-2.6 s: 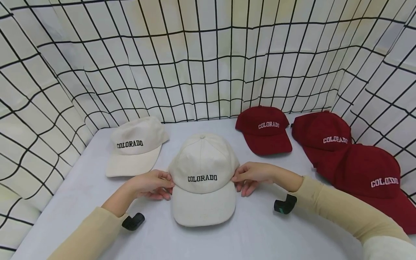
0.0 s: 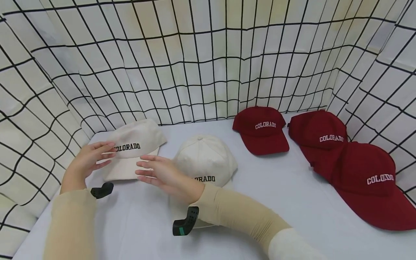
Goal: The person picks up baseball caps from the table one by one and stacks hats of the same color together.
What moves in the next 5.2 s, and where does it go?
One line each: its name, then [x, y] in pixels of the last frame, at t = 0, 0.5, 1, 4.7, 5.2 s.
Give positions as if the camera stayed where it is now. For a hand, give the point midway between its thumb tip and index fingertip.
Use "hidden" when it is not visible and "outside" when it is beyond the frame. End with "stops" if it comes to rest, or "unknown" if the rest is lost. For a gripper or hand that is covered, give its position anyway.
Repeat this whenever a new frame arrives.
white COLORADO baseball cap: [133, 147] [133, 147] [132, 148] [126, 122] [138, 117]
left hand: [111, 144] [100, 153] [102, 158] unknown
right hand: [134, 160] [142, 157] [144, 153] [151, 129] [163, 124]

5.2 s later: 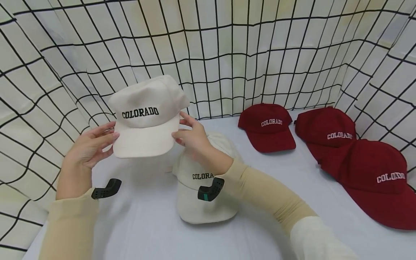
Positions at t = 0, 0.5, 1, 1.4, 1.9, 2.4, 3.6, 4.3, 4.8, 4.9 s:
white COLORADO baseball cap: [145, 115] [161, 114] [172, 116] [183, 116] [192, 118] [199, 122] [206, 130] [206, 132] [208, 135] [208, 136]
left hand: [113, 129] [127, 131] [138, 133] [148, 133] [156, 133] [163, 136] [172, 144] [172, 147] stops
right hand: [169, 122] [184, 119] [196, 119] [207, 119] [216, 121] [222, 126] [228, 136] [228, 140] [230, 146] [230, 148]

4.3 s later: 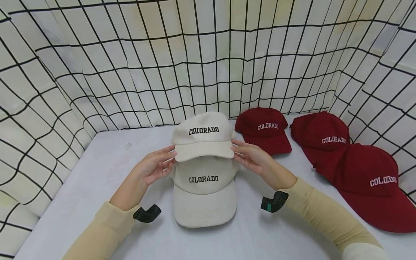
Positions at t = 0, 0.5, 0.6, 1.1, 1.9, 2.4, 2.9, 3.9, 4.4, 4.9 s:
white COLORADO baseball cap: [203, 134] [205, 138] [205, 139] [205, 144] [207, 154] [207, 158] [206, 164] [206, 170] [206, 167] [204, 158]
left hand: [169, 149] [169, 151] [169, 151] [168, 152] [170, 159] [169, 165] [170, 173] [170, 177] [170, 173] [168, 169]
right hand: [225, 143] [227, 149] [227, 151] [227, 156] [229, 164] [229, 168] [230, 172] [228, 179] [227, 173] [226, 164]

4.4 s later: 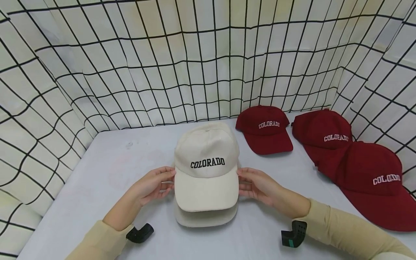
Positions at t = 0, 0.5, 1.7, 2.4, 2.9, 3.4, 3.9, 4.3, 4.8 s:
white COLORADO baseball cap: [207, 166] [205, 157] [206, 166] [207, 172] stops
left hand: [171, 172] [169, 168] [171, 172] [172, 179] stops
right hand: [228, 172] [227, 163] [226, 177] [228, 180] [228, 178] [227, 174] [226, 175] stops

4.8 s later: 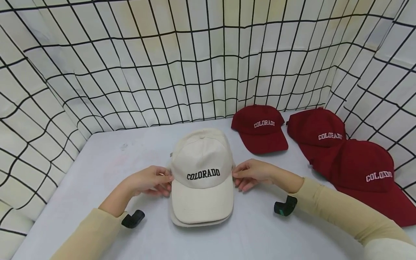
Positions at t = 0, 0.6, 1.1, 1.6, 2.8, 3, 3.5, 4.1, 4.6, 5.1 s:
left hand: [167, 181] [169, 159] [214, 135] [250, 128] [242, 136] [238, 135] [235, 132] [233, 133] [232, 132] [237, 135]
right hand: [225, 177] [238, 168] [253, 149] [269, 130] [270, 130] [268, 130] [266, 129] [267, 128] [268, 126] [274, 125]

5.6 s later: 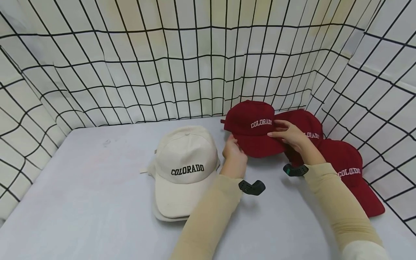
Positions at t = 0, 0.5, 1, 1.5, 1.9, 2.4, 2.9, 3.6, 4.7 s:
dark red COLORADO baseball cap: [254, 128] [258, 131] [259, 142] [257, 147] [259, 153] [259, 163] [258, 166] [256, 170] [255, 170]
left hand: [227, 137] [231, 141] [231, 153] [228, 158] [228, 162] [226, 171] [225, 176] stops
right hand: [263, 127] [269, 129] [269, 138] [267, 144] [270, 150] [269, 160] [268, 163] stops

